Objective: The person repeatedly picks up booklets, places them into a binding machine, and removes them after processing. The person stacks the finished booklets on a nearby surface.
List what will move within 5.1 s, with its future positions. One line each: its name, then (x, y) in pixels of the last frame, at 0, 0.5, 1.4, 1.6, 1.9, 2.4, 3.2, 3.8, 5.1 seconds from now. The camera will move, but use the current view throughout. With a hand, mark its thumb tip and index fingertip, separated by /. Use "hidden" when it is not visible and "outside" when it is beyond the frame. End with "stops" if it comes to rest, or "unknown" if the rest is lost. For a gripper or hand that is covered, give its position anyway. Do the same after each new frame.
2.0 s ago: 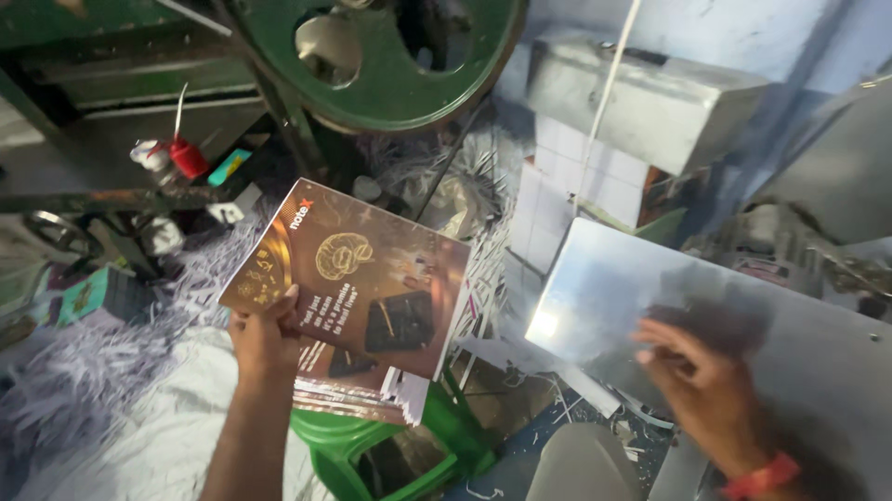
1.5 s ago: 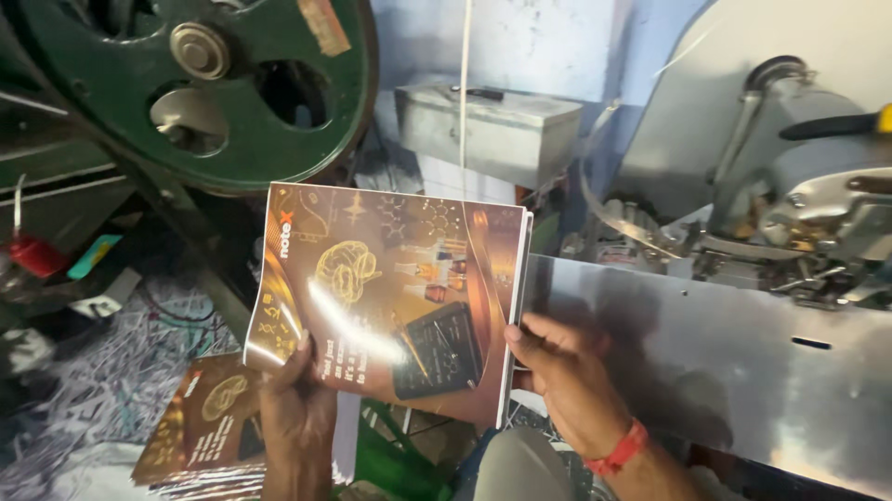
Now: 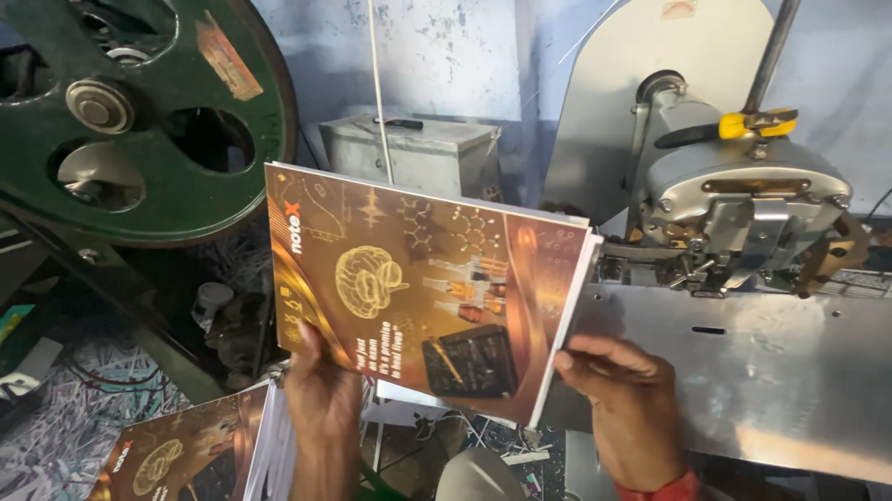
brown glossy noteX booklet: (425, 295) (451, 304) (470, 293) (502, 293) (544, 299) (561, 315) (472, 331) (304, 335) (491, 351)
left hand: (301, 334)/(308, 313) (326, 327)/(327, 298) (329, 322)/(321, 298) (343, 320)/(337, 297) (383, 311)/(328, 282) (500, 326)/(489, 265) (354, 377)/(357, 360) (195, 370)/(194, 356) (382, 288)/(384, 271)
right hand: (570, 363)/(570, 345) (593, 353)/(586, 334) (626, 323)/(601, 296) (673, 362)/(591, 311) (614, 366)/(622, 326) (640, 371)/(650, 336) (593, 365)/(575, 307) (471, 395)/(457, 404) (603, 317)/(607, 294)

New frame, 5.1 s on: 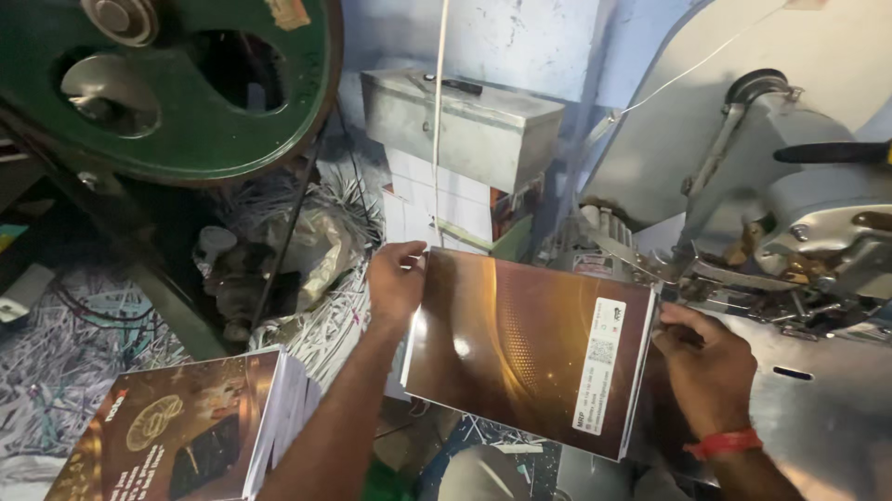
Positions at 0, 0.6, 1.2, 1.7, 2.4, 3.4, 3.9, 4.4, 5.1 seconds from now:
brown glossy noteX booklet: (527, 351) (518, 344) (532, 345) (527, 350) (597, 370) (666, 402) (694, 406) (742, 425) (812, 449)
left hand: (416, 264)/(420, 246) (431, 265)/(427, 243) (414, 298)/(408, 280) (464, 259)/(468, 251) (529, 277)/(547, 265) (585, 298)/(606, 285) (612, 292)/(610, 281) (630, 306)/(628, 292) (686, 333)/(686, 317)
right hand: (660, 335)/(668, 310) (645, 331)/(657, 299) (544, 317)/(556, 262) (549, 324)/(563, 269) (637, 344)/(669, 294) (825, 344)/(824, 329) (852, 353)/(856, 348) outside outside

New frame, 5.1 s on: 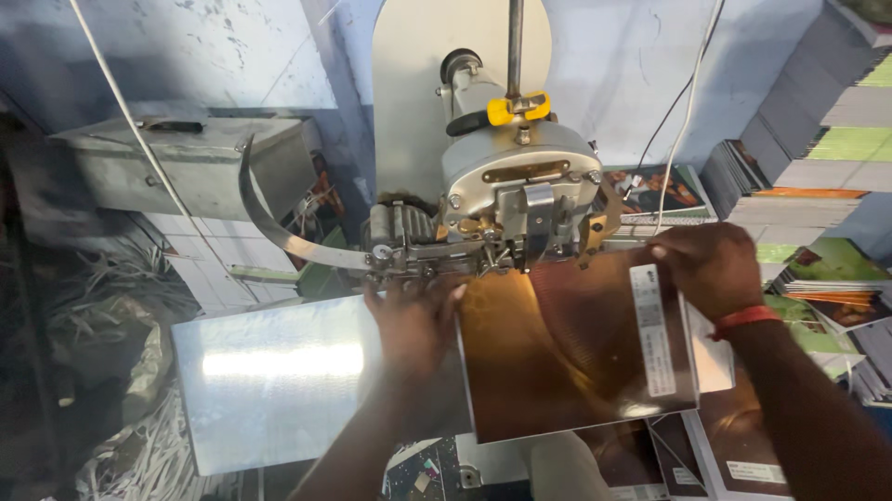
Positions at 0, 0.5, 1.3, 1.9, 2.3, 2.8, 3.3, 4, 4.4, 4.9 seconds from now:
brown glossy noteX booklet: (574, 345) (588, 334) (800, 222) (727, 423) (727, 423) (727, 423) hidden hidden hidden hidden
left hand: (456, 294)/(455, 279) (478, 283)/(470, 266) (478, 305)/(459, 266) (480, 306)/(462, 268) (481, 312)/(461, 268) (433, 376)/(423, 326) (147, 464)/(114, 444) outside outside outside
right hand: (653, 250)/(651, 244) (646, 239)/(642, 229) (886, 241)/outside (755, 311)/(757, 286) (545, 307)/(556, 261) (474, 339)/(490, 289) (321, 414)/(307, 367) (234, 489)/(199, 461) (221, 494)/(180, 469) outside

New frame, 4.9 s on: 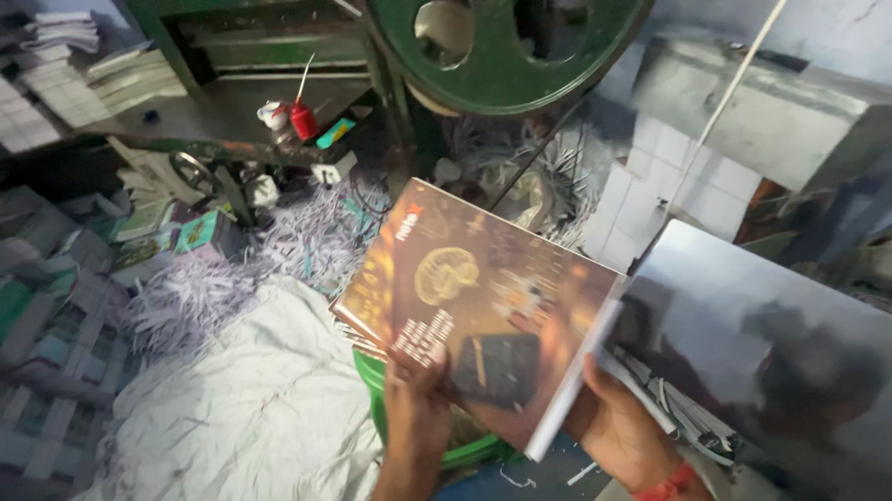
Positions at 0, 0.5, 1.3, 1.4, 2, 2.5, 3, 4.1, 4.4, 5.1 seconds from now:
brown glossy noteX booklet: (481, 317) (608, 374) (771, 403) (826, 418) (763, 390) (683, 271) (724, 336) (766, 372) (764, 374) (760, 376)
left hand: (442, 348)/(430, 327) (557, 365)/(507, 338) (735, 405)/(736, 379) (716, 393)/(735, 378) (578, 298)/(598, 293) (552, 239)/(548, 231) (630, 225)/(635, 230) (654, 249)/(662, 235) (646, 253)/(665, 234) (645, 254)/(667, 233)
right hand: (594, 364)/(558, 341) (725, 436)/(717, 404) (862, 485)/(877, 453) outside outside (840, 443)/(806, 401) outside/(871, 397) (801, 340)/(842, 287) (788, 342)/(830, 295) (783, 339)/(825, 291)

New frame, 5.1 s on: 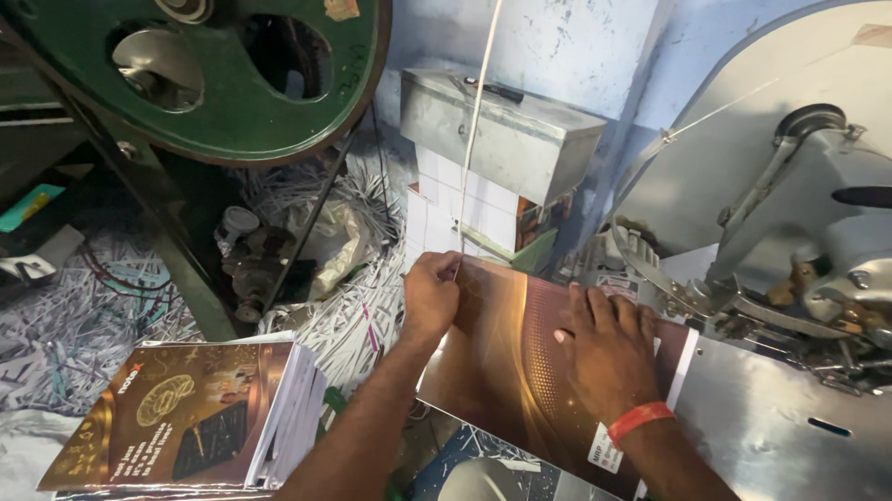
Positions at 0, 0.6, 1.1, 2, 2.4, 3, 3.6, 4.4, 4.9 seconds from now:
brown glossy noteX booklet: (551, 373) (602, 374) (710, 408) (788, 455) (804, 460) (830, 470) (857, 473) outside outside
left hand: (445, 280)/(459, 256) (552, 296)/(547, 270) (638, 326)/(634, 295) (684, 350)/(684, 316) (648, 317)/(660, 301) (663, 323)/(661, 318) (677, 326)/(683, 313) (761, 363)/(762, 349) (761, 367)/(763, 341)
right hand: (558, 335)/(576, 286) (590, 340)/(613, 294) (722, 393)/(760, 352) (887, 405)/(885, 391) outside outside outside outside outside

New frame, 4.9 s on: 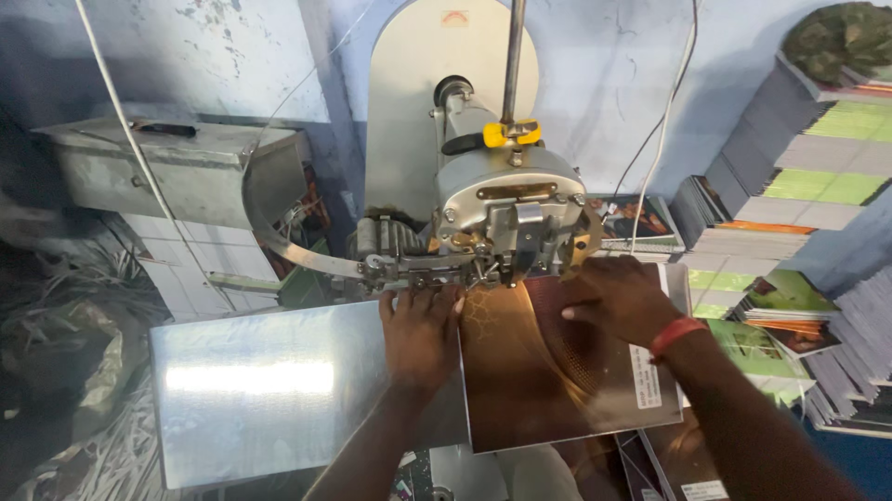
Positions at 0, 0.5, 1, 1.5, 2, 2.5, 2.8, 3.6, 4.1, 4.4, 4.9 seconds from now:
brown glossy noteX booklet: (569, 359) (755, 271) (780, 424) (781, 436) hidden hidden hidden hidden hidden hidden hidden
brown glossy noteX booklet: hidden hidden hidden hidden outside outside outside outside outside (267, 352) (476, 340)
left hand: (456, 305)/(452, 283) (458, 315)/(448, 280) (458, 324)/(448, 295) (442, 351)/(435, 303) (206, 441)/(182, 389) outside outside outside outside (70, 425)/outside (410, 361)/(424, 318)
right hand: (574, 305)/(578, 271) (819, 266)/(855, 259) (840, 350)/(877, 327) (470, 373)/(460, 337) (323, 420)/(298, 389) (261, 456)/(231, 427) (236, 469)/(201, 433) (217, 467)/(186, 414) (147, 394)/(153, 361) (307, 346)/(316, 304) (477, 331)/(489, 287)

